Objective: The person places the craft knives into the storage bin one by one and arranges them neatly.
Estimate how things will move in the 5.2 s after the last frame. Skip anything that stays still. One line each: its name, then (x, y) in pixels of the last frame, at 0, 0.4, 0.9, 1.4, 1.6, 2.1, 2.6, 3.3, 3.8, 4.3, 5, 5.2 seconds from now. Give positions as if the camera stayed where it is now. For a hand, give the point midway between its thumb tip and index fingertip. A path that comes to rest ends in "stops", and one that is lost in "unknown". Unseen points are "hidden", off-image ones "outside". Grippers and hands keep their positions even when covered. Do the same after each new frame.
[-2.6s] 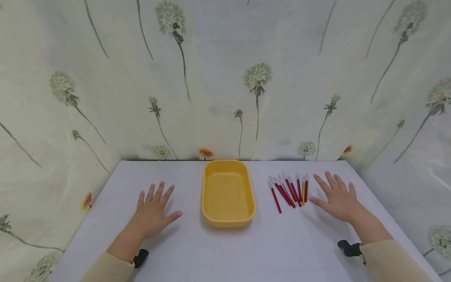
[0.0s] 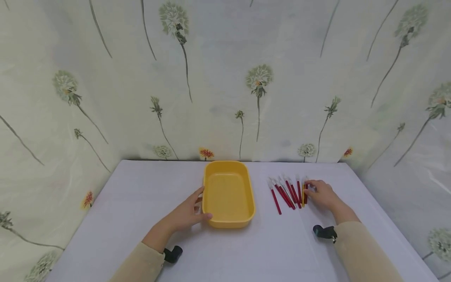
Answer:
red craft knife: (307, 190) (308, 191) (309, 191) (309, 191) (310, 191) (309, 190) (304, 188) (288, 183) (270, 183) (250, 182) (227, 184) (223, 185)
right hand: (310, 186) (310, 186) (311, 186) (312, 186) (312, 187) (312, 186) (306, 182) (290, 177) (273, 176) (255, 176) (233, 180) (229, 181)

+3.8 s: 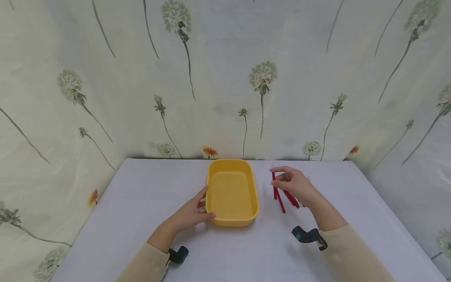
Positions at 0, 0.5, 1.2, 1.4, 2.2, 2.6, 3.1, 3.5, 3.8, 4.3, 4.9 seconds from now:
red craft knife: (274, 182) (253, 180) (230, 183) (226, 184) (220, 189) (220, 190) (220, 191) (218, 192) stops
right hand: (277, 175) (258, 175) (237, 178) (232, 179) (225, 184) (226, 185) (224, 186) (225, 185) (226, 183) (232, 177) (248, 175)

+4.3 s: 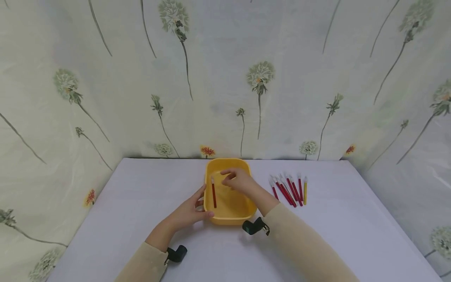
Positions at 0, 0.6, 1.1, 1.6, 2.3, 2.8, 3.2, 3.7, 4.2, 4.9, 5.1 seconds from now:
right hand: (230, 177) (246, 174) (267, 173) (286, 175) (305, 180) (309, 184) (309, 185) (309, 186) (311, 185) (313, 183) (313, 180)

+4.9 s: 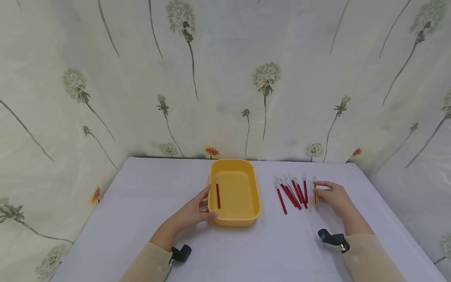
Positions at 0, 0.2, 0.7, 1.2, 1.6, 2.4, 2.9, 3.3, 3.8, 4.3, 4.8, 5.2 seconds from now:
yellow craft knife: (315, 191) (314, 190) (310, 185) (297, 180) (280, 178) (247, 180) (235, 181) (226, 186) (224, 190) (223, 193) stops
right hand: (319, 185) (318, 183) (313, 178) (300, 173) (283, 170) (253, 175) (241, 178) (232, 181) (231, 185) stops

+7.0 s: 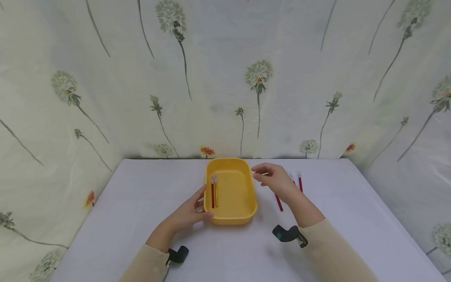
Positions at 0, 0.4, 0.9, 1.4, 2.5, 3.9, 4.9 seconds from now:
right hand: (260, 172) (278, 172) (297, 173) (303, 176) (306, 182) (310, 184) (301, 178)

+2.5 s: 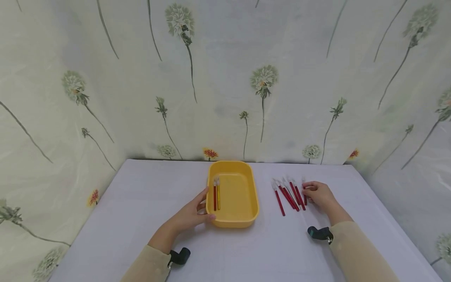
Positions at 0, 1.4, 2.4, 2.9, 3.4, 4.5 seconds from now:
red craft knife: (304, 191) (309, 192) (301, 187) (282, 180) (264, 177) (231, 183)
right hand: (309, 187) (313, 189) (304, 183) (286, 175) (268, 173) (237, 181)

